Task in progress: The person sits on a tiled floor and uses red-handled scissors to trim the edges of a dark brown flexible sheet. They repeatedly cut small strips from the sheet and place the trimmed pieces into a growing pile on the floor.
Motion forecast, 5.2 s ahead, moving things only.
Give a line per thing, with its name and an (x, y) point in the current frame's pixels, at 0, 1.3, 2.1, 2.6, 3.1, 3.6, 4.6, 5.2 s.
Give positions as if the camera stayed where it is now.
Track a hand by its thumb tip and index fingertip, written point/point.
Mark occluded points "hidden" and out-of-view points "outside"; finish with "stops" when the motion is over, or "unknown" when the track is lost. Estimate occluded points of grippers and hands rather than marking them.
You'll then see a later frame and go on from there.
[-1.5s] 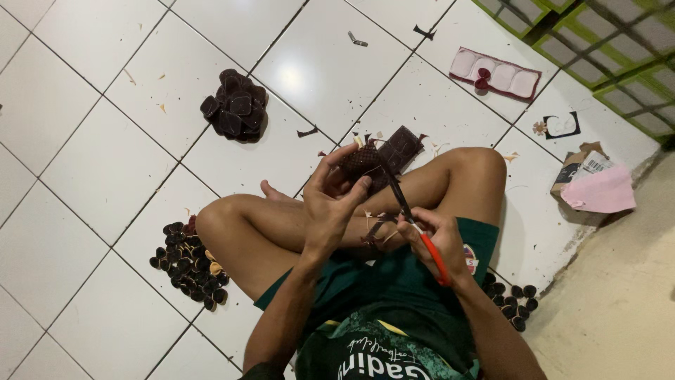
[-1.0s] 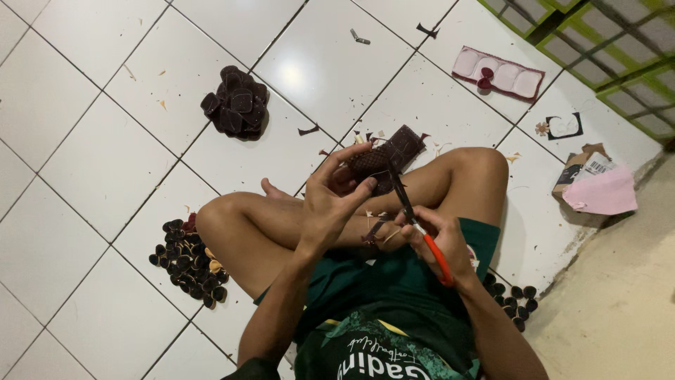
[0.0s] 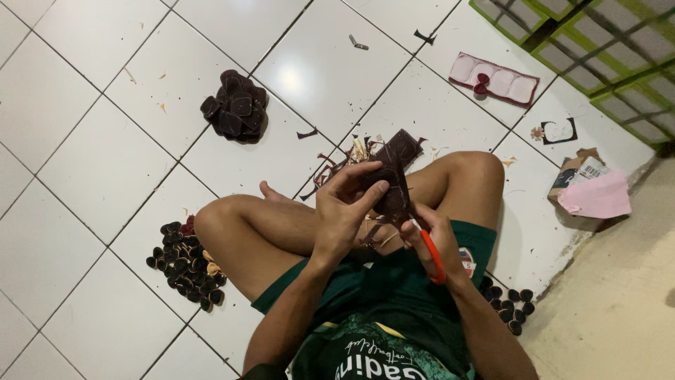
small dark brown piece: (378, 184) (386, 187) (366, 175) (371, 182) (369, 181) (369, 181) (372, 191) (369, 189)
left hand: (382, 186)/(379, 163) (389, 194)/(383, 157) (372, 180)/(364, 151) (385, 188)/(380, 169) (383, 193)/(380, 172) (379, 189)/(380, 171) (381, 196)/(388, 181) (381, 198)/(363, 145)

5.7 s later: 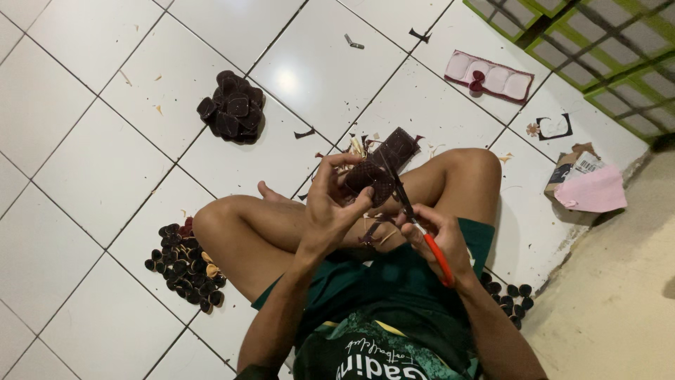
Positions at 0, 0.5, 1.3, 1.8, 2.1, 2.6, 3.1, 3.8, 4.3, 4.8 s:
red-handled scissors: (417, 223) (417, 224) (453, 209) (461, 211) (441, 217) (410, 220) (395, 225) (404, 221) (409, 216) (413, 211)
small dark brown piece: (363, 178) (358, 173) (242, 133) (269, 130) stops
long dark brown sheet: (393, 153) (393, 153) (393, 153) (382, 163) (378, 150) (347, 134) (369, 141) (378, 157) (393, 164) (393, 154)
left hand: (370, 189)/(361, 159) (367, 188)/(364, 154) (255, 132)/(234, 117) (369, 190)/(348, 178) (358, 161)/(352, 148) (347, 144)/(343, 122) (360, 155)/(354, 137) (373, 169)/(368, 150) (386, 183)/(383, 164) (383, 183)/(381, 163)
right hand: (403, 228)/(400, 227) (402, 229)/(398, 228) (456, 199)/(439, 212) (455, 204)/(443, 214) (431, 213)/(425, 222) (400, 212)/(391, 209) (385, 224)/(372, 218) (391, 218)/(388, 230) (400, 213)/(397, 229) (405, 208)/(401, 226)

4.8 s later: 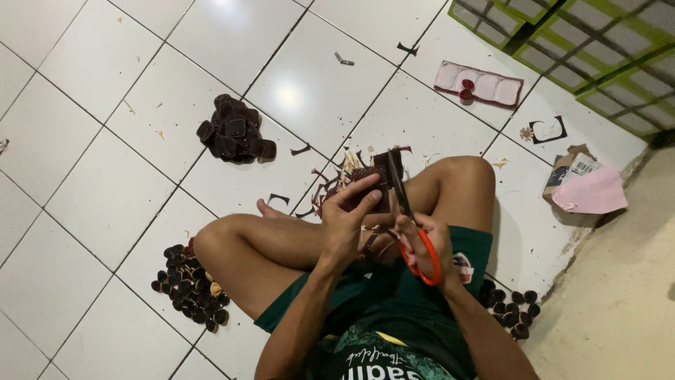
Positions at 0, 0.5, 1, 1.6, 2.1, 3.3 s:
red-handled scissors: (410, 222) (408, 224) (414, 231) (413, 235) (402, 233) (404, 245)
small dark brown piece: (369, 188) (375, 201) (369, 206) (361, 197) (359, 192) (357, 199)
left hand: (378, 195)/(376, 176) (379, 203)/(384, 187) (376, 205)/(384, 190) (365, 202)/(375, 188) (363, 187)/(355, 183) (369, 205)/(357, 175)
right hand: (402, 220)/(400, 237) (395, 227)/(392, 219) (400, 232)/(394, 232) (398, 235)/(398, 235) (385, 233)/(385, 227) (393, 251)/(376, 224)

